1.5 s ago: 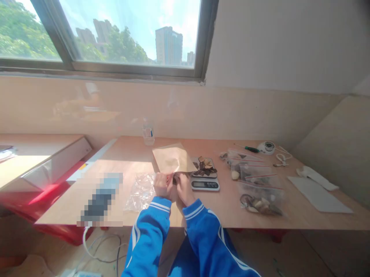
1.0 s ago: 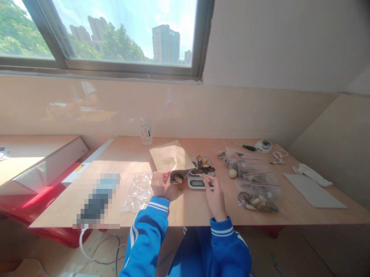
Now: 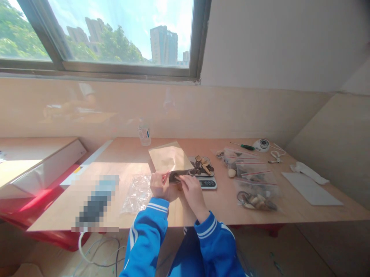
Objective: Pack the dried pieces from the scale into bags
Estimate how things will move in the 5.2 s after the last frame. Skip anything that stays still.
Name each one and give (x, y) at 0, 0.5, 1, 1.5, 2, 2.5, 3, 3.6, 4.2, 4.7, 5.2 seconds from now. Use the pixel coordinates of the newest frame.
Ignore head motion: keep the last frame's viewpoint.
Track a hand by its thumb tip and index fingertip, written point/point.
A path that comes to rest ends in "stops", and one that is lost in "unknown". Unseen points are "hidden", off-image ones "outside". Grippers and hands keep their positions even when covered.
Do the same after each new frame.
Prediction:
brown paper pouch: (170, 160) (169, 158) (168, 159) (169, 158) (168, 158) (169, 157) (167, 155) (167, 153) stops
small dried slice: (179, 178) (202, 165) (196, 153) (196, 162) hidden hidden hidden hidden hidden hidden hidden
left hand: (168, 174)/(168, 172) (165, 172)/(164, 174) (166, 172)/(165, 174) (166, 172)/(166, 172) (166, 171)/(165, 172) (165, 171)/(164, 172) (163, 171)/(162, 172) (160, 171)/(163, 163) (153, 195)/(148, 192) (155, 186)/(150, 183) (160, 164)/(162, 160)
right hand: (184, 181)/(178, 178) (207, 165)/(206, 162) (199, 150)/(197, 150) (195, 185)/(189, 184) (180, 194)/(176, 196) (190, 212)/(181, 210) (182, 185)/(174, 176) (185, 217)/(177, 218) (182, 203)/(175, 196) unknown

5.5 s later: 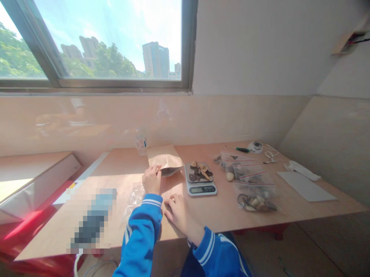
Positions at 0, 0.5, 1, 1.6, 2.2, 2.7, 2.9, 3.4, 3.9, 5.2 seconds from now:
clear zip bag: (134, 201) (134, 201) (134, 201) (134, 201) (141, 199) (185, 196) (190, 196) (183, 197) (186, 201) (201, 204)
left hand: (159, 170)/(160, 166) (155, 167)/(155, 165) (154, 164)/(153, 163) (154, 168)/(155, 166) (156, 200)/(150, 202) unknown
right hand: (166, 207)/(165, 205) (172, 213)/(168, 219) (187, 162)/(186, 165) (195, 200)/(190, 202) (191, 212)/(185, 215) (194, 206)/(190, 205) (198, 203)/(194, 208) (189, 211)/(184, 210) (195, 205)/(188, 209) (201, 205)/(199, 211)

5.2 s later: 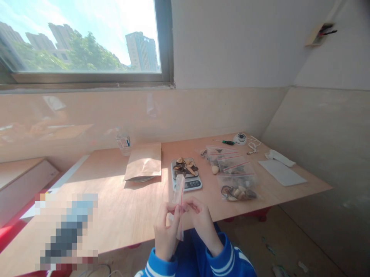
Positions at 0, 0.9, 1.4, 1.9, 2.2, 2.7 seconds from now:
clear zip bag: (178, 203) (180, 190) (180, 196) (179, 198) (179, 198) (172, 200)
handful of dried pieces: (191, 168) (191, 168) (188, 168) (189, 166) (176, 183) hidden
left hand: (180, 208)/(181, 212) (172, 181)/(172, 190) (175, 188)/(176, 196) (178, 191)/(178, 196) (177, 190)/(177, 196) (169, 190)/(167, 194)
right hand: (181, 204)/(181, 209) (192, 172)/(191, 165) (193, 171)/(191, 167) (191, 164)/(190, 164) (180, 182)/(183, 186) (178, 170)/(185, 164)

